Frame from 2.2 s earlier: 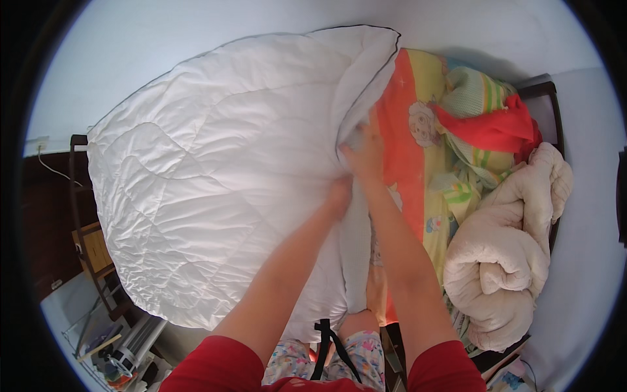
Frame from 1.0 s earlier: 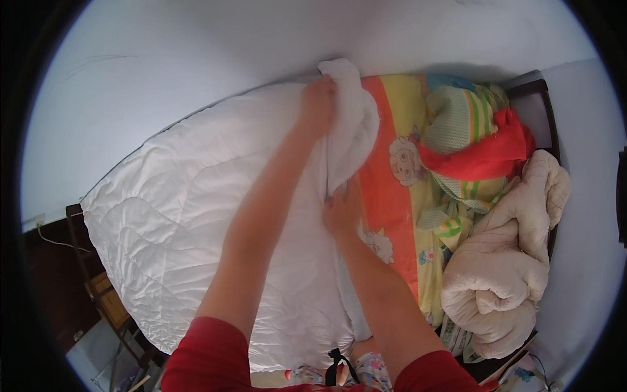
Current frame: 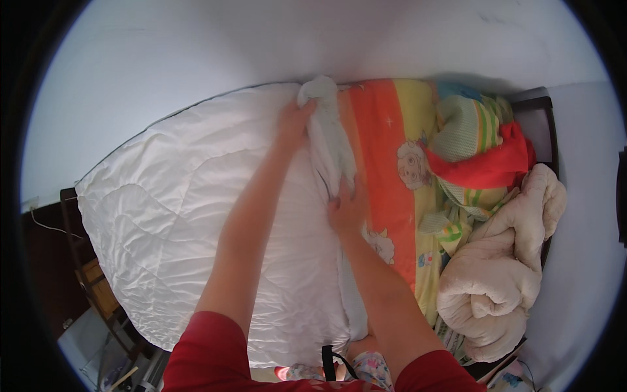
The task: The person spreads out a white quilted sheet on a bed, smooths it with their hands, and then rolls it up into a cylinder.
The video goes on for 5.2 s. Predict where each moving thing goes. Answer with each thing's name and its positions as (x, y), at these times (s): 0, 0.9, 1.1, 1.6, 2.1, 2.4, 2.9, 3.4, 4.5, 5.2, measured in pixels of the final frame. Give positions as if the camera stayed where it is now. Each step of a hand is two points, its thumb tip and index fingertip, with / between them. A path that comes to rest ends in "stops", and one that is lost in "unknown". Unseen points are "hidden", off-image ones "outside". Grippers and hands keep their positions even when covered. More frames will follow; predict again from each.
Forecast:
white quilted sheet: (235, 216) (234, 222) (233, 218) (228, 215) (232, 221) (233, 215) (233, 220) (229, 222) (227, 222) (212, 222)
left hand: (319, 101)/(321, 98) (309, 107)/(315, 100) (320, 109)/(323, 102) (335, 123)/(329, 113) (329, 117)/(324, 117) (326, 119)/(322, 118) (324, 114)/(324, 111) (339, 98)/(326, 103) (311, 117)/(306, 108) (292, 145)/(298, 124)
right hand: (338, 199)/(345, 178) (327, 130)/(327, 99) (330, 120)/(328, 97) (330, 116)/(333, 96) (339, 119)/(346, 107) (331, 122)/(341, 109) (328, 120)/(344, 100) (322, 115)/(331, 109) (308, 118)/(322, 112) (302, 174)/(323, 150)

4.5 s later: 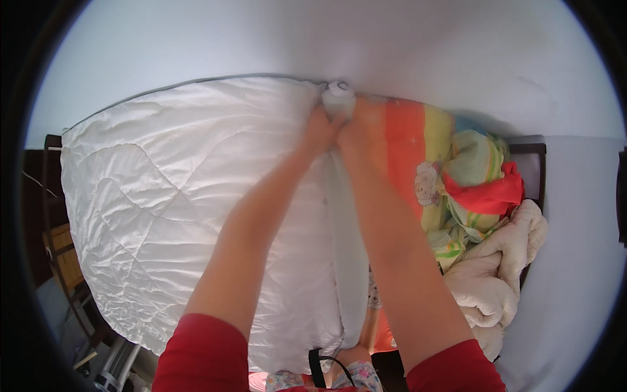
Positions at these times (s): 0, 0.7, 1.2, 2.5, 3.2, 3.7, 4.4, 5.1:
white quilted sheet: (225, 211) (214, 207) (213, 204) (216, 204) (209, 213) (214, 221) (206, 224) (195, 229)
left hand: (337, 118)/(332, 109) (316, 142)/(328, 122) (320, 143)/(334, 123) (320, 142)/(331, 121) (322, 136)/(332, 115) (335, 156)/(322, 136) (305, 133)/(295, 117) (300, 134)/(294, 113)
right hand: (335, 118)/(347, 116) (323, 172)/(346, 152) (339, 193)/(353, 171) (321, 209)/(342, 191) (311, 201)/(327, 200) (300, 204)/(315, 201) (311, 247)/(332, 227) (288, 263)/(293, 242)

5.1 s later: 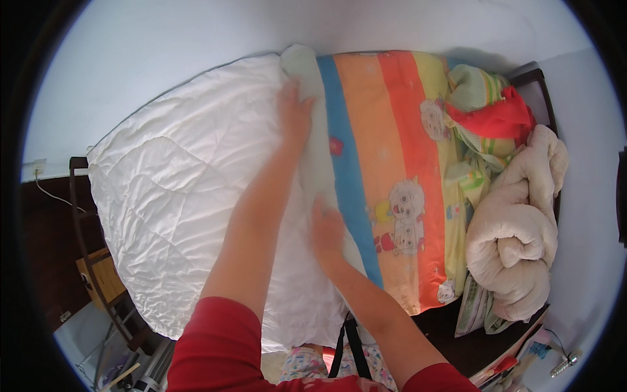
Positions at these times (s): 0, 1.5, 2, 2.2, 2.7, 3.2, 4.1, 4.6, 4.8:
white quilted sheet: (225, 196) (227, 238) (242, 261) (239, 262) (227, 258) (214, 257) (215, 258) (214, 253) (217, 253)
left hand: (306, 97)/(297, 80) (315, 236)/(307, 215) (311, 229)/(307, 212) (312, 232)/(306, 217) (332, 261)/(319, 244) (292, 257)/(293, 249) (309, 312)/(288, 301) (315, 311)/(293, 298) (315, 310)/(291, 299)
right hand: (318, 220)/(319, 196) (303, 255)/(317, 237) (334, 330)/(340, 313) (335, 326)/(333, 314) (332, 331)/(338, 316) (283, 265)/(273, 257) (273, 251)/(273, 246) (278, 249)/(276, 246) (279, 248)/(278, 243)

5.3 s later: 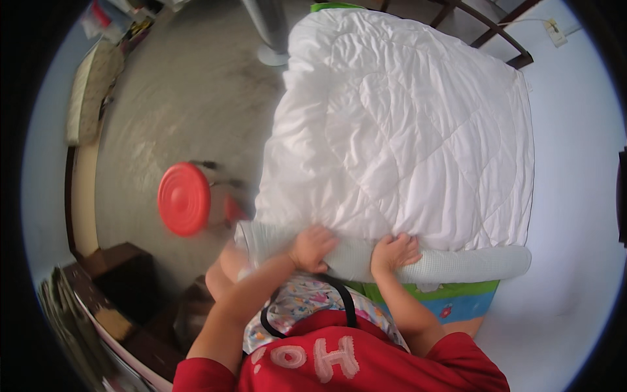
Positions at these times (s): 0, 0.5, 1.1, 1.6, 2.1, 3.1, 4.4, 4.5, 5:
white quilted sheet: (397, 157) (402, 178) (398, 158) (398, 151) (405, 147) (416, 155) (434, 152) (434, 154) (430, 175)
left hand: (324, 263)/(338, 238) (325, 259)/(324, 248) (304, 236)/(289, 219) (315, 236)/(301, 223) (326, 232)/(328, 209) (302, 247)/(308, 227) (389, 228)/(405, 204) (391, 227)/(408, 206) (375, 241)/(395, 227)
right hand: (393, 238)/(400, 237) (369, 288)/(369, 266) (370, 247)/(363, 227) (374, 241)/(366, 226) (385, 248)/(386, 216) (410, 258)/(417, 242) (460, 230)/(467, 209) (463, 238)/(471, 223) (434, 274)/(448, 256)

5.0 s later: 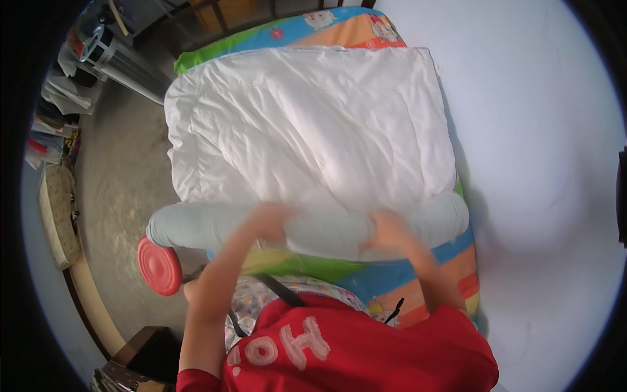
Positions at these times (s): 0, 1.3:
left hand: (287, 236)/(300, 217) (333, 251)/(350, 238)
right hand: (361, 241)/(371, 218) (449, 206)/(451, 211)

